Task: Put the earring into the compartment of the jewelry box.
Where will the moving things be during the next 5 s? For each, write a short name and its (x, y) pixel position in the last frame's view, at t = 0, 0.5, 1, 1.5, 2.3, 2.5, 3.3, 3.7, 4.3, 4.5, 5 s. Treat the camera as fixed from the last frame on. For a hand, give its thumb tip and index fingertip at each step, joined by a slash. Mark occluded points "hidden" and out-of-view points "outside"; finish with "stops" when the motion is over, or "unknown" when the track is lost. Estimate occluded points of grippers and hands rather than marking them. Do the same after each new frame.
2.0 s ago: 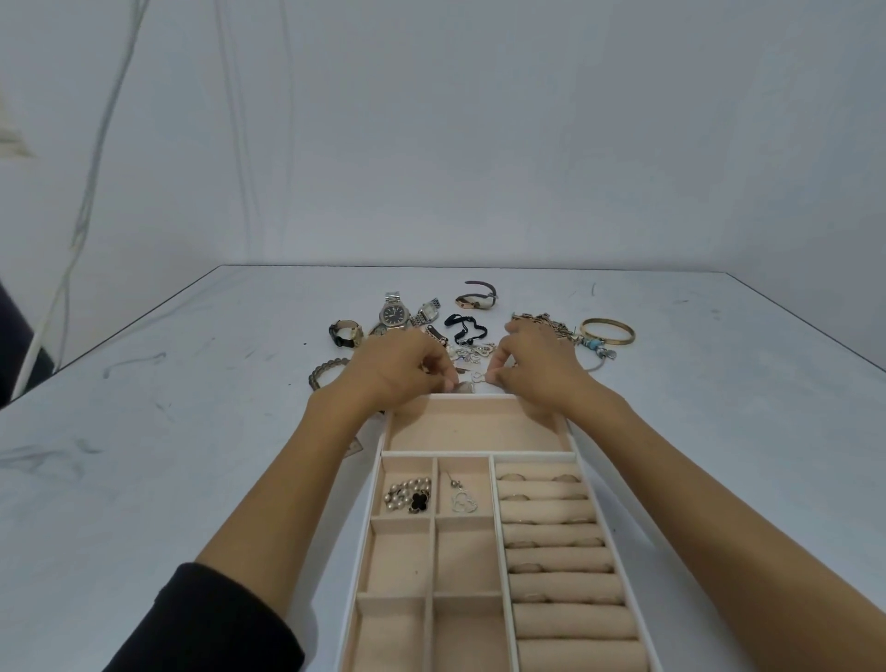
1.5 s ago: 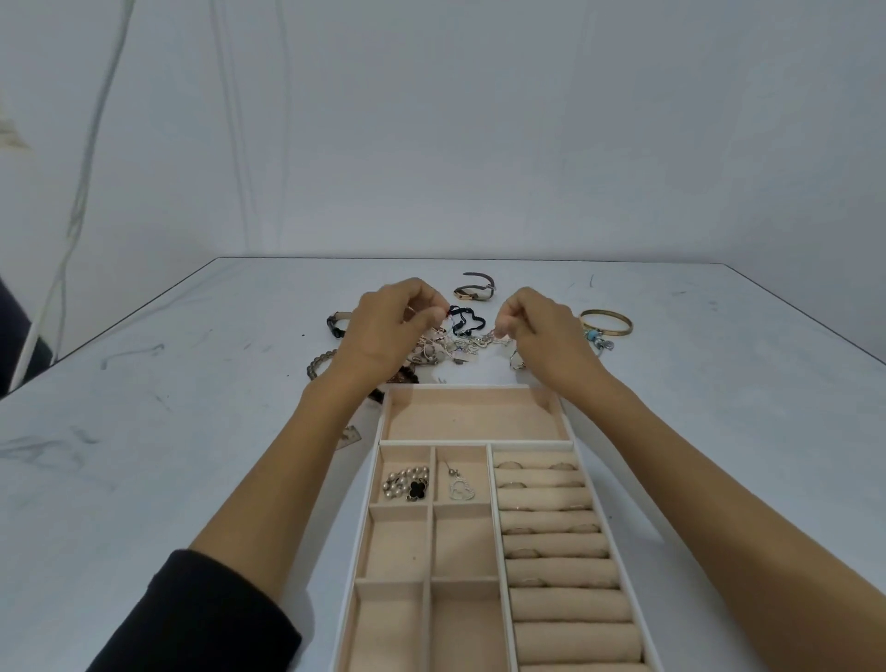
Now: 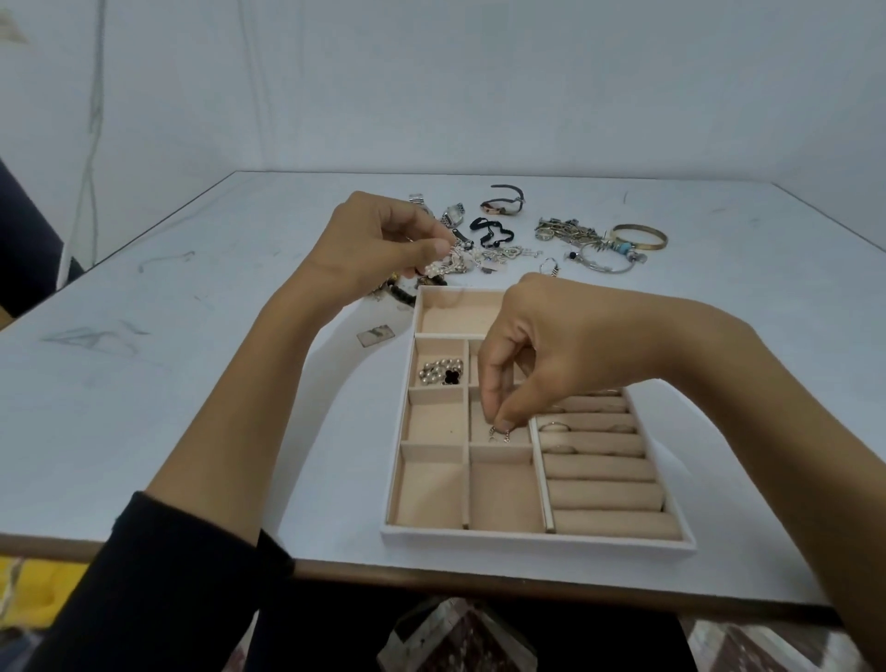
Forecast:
pearl hoop earring: (440, 266) (442, 275) (441, 277) (440, 280) (441, 285) (440, 285) (442, 290) (440, 294) (439, 294) (441, 295) (443, 365)
left hand: (445, 247)/(448, 241) (447, 258)/(447, 251) (448, 263)/(449, 255) (447, 267)/(451, 259) (447, 270)/(451, 264) (447, 272)/(451, 264) (446, 277)/(452, 270) (447, 281)/(452, 272) (444, 281)/(448, 273) (445, 282)/(450, 273) (454, 347)/(465, 338)
right hand: (493, 427)/(488, 421) (490, 425)/(486, 430) (473, 400)/(488, 396) (475, 400)/(488, 403) (476, 397)/(492, 407) (478, 396)/(491, 404) (476, 394)/(492, 401) (480, 395)/(494, 403) (496, 335)/(486, 319) (611, 332)/(585, 313) (656, 399)/(631, 334)

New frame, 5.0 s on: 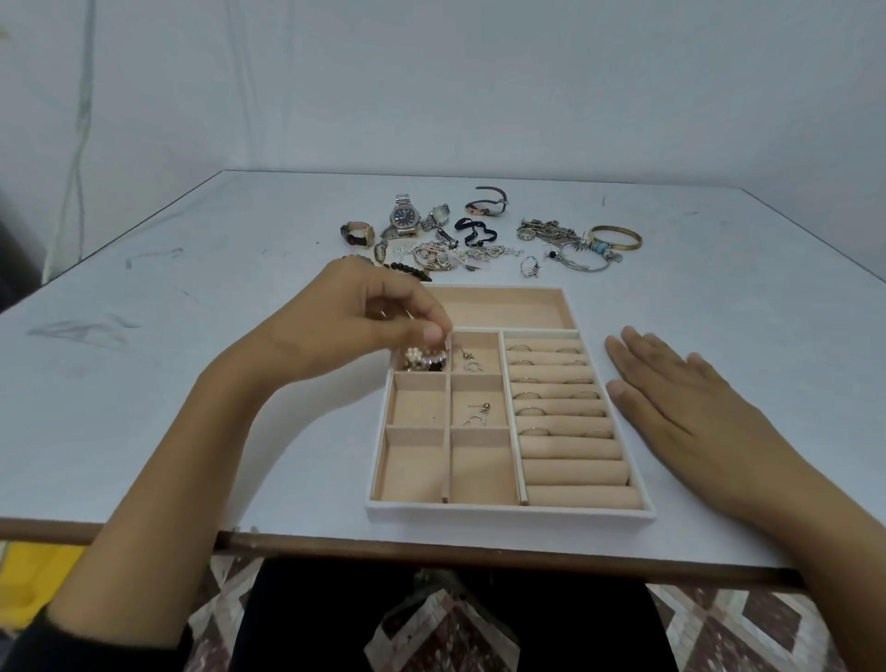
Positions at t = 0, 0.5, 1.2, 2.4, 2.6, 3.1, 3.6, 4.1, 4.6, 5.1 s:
pearl hoop earring: (426, 355) (421, 412) stops
gold link chain: hidden hidden hidden (416, 235) (421, 217) (408, 189) (396, 180) (385, 204) (375, 215) (383, 218)
silver hoop earring: (529, 267) (529, 267) (529, 267) (529, 267) (529, 267) (529, 255) (483, 276) (482, 388) (479, 409) (480, 404)
left hand: (437, 337)/(447, 329) (436, 412)/(451, 391) (441, 315)/(448, 308) (405, 202)/(425, 202) (407, 180)/(425, 173) (393, 131)/(408, 113) (383, 124)/(397, 98) (375, 130)/(392, 105) (374, 131)/(386, 106) (382, 133)/(395, 108)
right hand: (625, 385)/(604, 326) (613, 381)/(603, 326) (613, 381)/(603, 326) (590, 273)/(567, 259) (547, 258)/(530, 238) (527, 246)/(524, 248) (478, 273)/(472, 263) (469, 385)/(464, 373) (470, 401)/(458, 391) (592, 329)/(576, 279)

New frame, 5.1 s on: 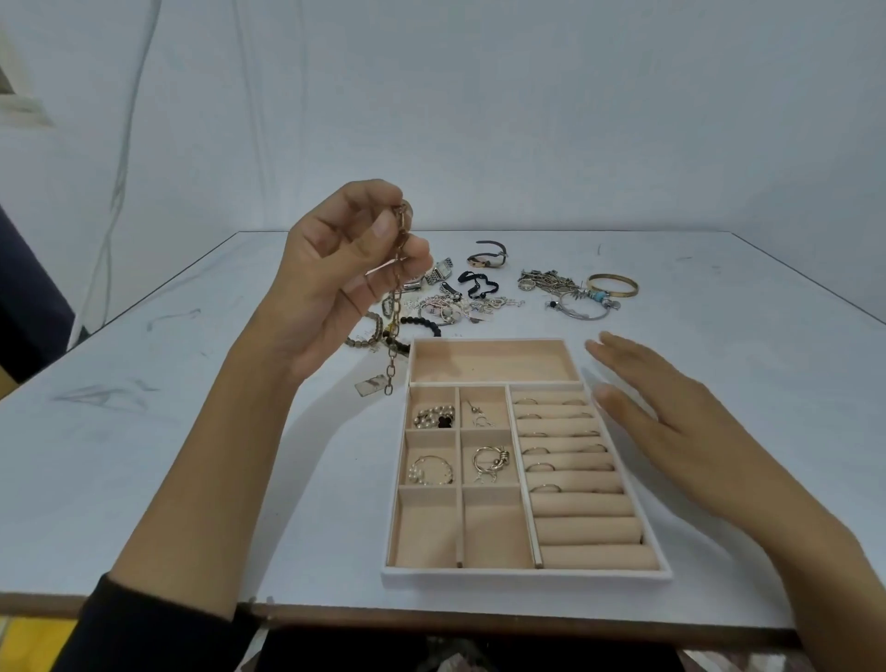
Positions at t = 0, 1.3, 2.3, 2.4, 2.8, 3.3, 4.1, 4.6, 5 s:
gold link chain: (397, 295) (436, 403) (434, 462) stops
left hand: (396, 223)/(408, 203) (452, 353)/(458, 337) (445, 448)/(445, 429) (438, 449)/(442, 436) (439, 475)/(448, 456) (437, 465)/(448, 446) (496, 297)/(495, 293) (496, 286)/(495, 287) (487, 276)/(486, 285)
right hand: (598, 384)/(579, 334) (618, 435)/(608, 377) (622, 426)/(605, 375) (627, 426)/(605, 376) (636, 446)/(600, 377) (636, 446)/(597, 380) (534, 300)/(529, 290) (538, 291)/(528, 296) (541, 281)/(542, 288)

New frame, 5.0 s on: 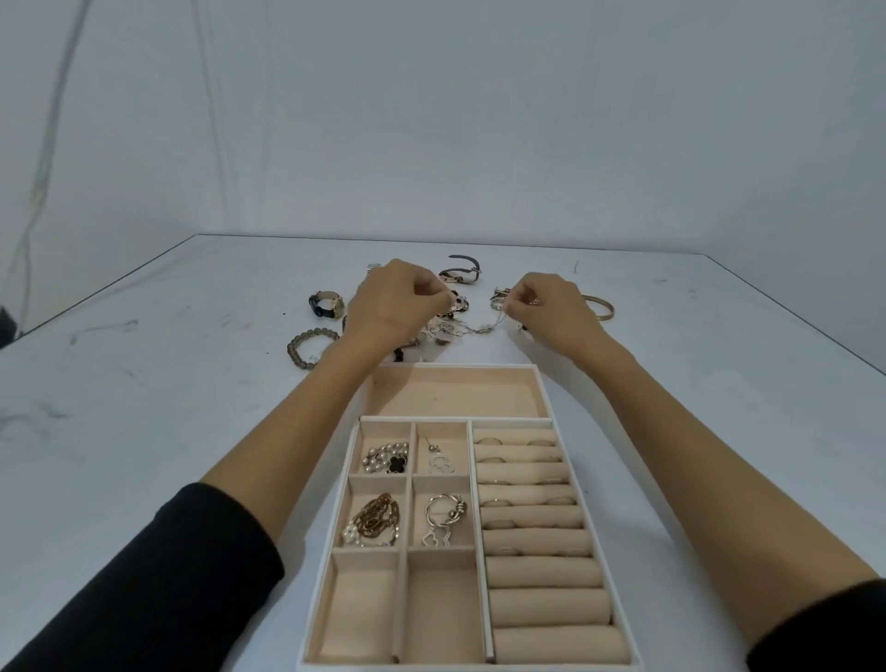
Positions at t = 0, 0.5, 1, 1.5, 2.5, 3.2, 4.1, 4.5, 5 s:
rhinestone heart earring: (453, 305) (437, 309) (421, 320) (391, 382) (369, 567) (373, 599) (366, 608) (356, 607) (356, 607)
long gold dangling earring: (489, 324) (498, 307) (488, 319) (446, 410) (449, 603) (434, 609) (446, 608) stops
left hand: (452, 294)/(450, 304) (431, 300)/(430, 309) (411, 307)/(415, 317) (381, 375)/(381, 388) (350, 578)/(361, 573) (367, 590)/(369, 596) (354, 577)/(375, 611) (365, 495)/(383, 476) (422, 327)/(441, 314)
right hand: (510, 301)/(511, 307) (509, 276)/(506, 281) (496, 282)/(494, 287) (456, 350)/(458, 360) (424, 600)/(431, 603) (420, 625)/(417, 619) (488, 529)/(467, 537) (508, 430)/(492, 429) (490, 335)/(473, 325)

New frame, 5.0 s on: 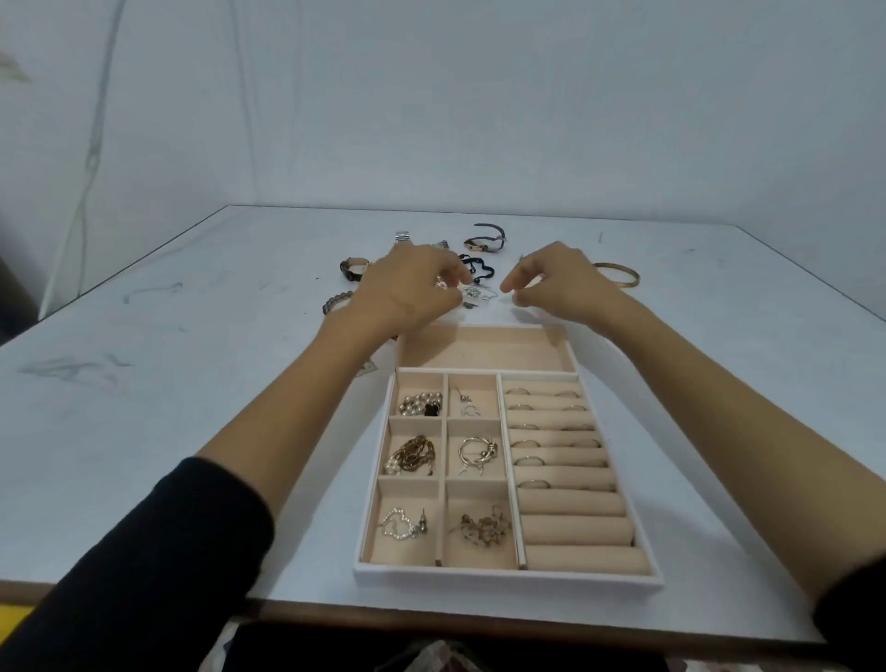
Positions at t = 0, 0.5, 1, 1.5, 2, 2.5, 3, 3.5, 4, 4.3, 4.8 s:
black bead heart drop earring: hidden (485, 293) (500, 291) (509, 256) (493, 278) (472, 381) (468, 397) stops
pearl hoop earring: hidden hidden (473, 267) (468, 243) (429, 267) (412, 324) (408, 330) (411, 334) (432, 361) (478, 452) (473, 450)
left hand: (454, 288)/(471, 276) (463, 276)/(471, 277) (468, 253)/(465, 257) (463, 233)/(459, 232) (421, 258)/(424, 252) (397, 312)/(402, 306) (392, 317)/(398, 313) (398, 325)/(402, 319) (424, 351)/(433, 348) (482, 429)/(487, 422) (477, 418)/(485, 410)
right hand: (518, 298)/(502, 288) (497, 290)/(493, 292) (538, 284)/(520, 284) (533, 223)/(524, 237) (503, 221)/(495, 239) (481, 333)/(475, 350) (470, 392)/(480, 398) (462, 392)/(451, 387) (626, 393)/(612, 348) (616, 424)/(607, 371) (616, 424)/(608, 369)

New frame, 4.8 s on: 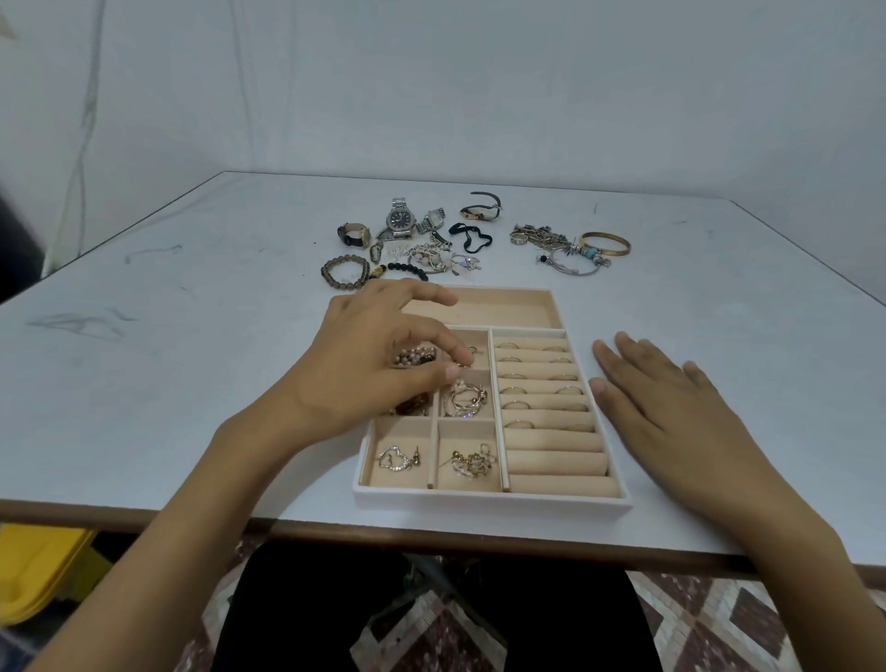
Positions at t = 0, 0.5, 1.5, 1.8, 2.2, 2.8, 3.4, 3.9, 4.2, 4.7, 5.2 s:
black bead heart drop earring: hidden hidden hidden hidden hidden (526, 241) (495, 218) (461, 260) (460, 307) (470, 426) (472, 474)
small sparkly earring: hidden hidden hidden hidden hidden (480, 203) (462, 196) (416, 262) (405, 296) (406, 317) (407, 329)
left hand: (467, 365)/(475, 360) (473, 374)/(476, 381) (448, 238)/(457, 237) (473, 247)/(470, 246) (471, 231)/(472, 238) (480, 198)/(477, 207) (454, 186)/(456, 200) (406, 256)/(411, 263) (398, 291)/(402, 295) (398, 319)/(399, 320) (401, 329)/(403, 330)
right hand: (598, 377)/(594, 329) (597, 379)/(593, 331) (530, 251)/(538, 246) (537, 250)/(538, 254) (559, 249)/(538, 252) (531, 217)/(530, 205) (493, 183)/(496, 167) (456, 220)/(454, 200) (452, 268)/(449, 246) (459, 401)/(454, 380) (436, 451)/(425, 433)

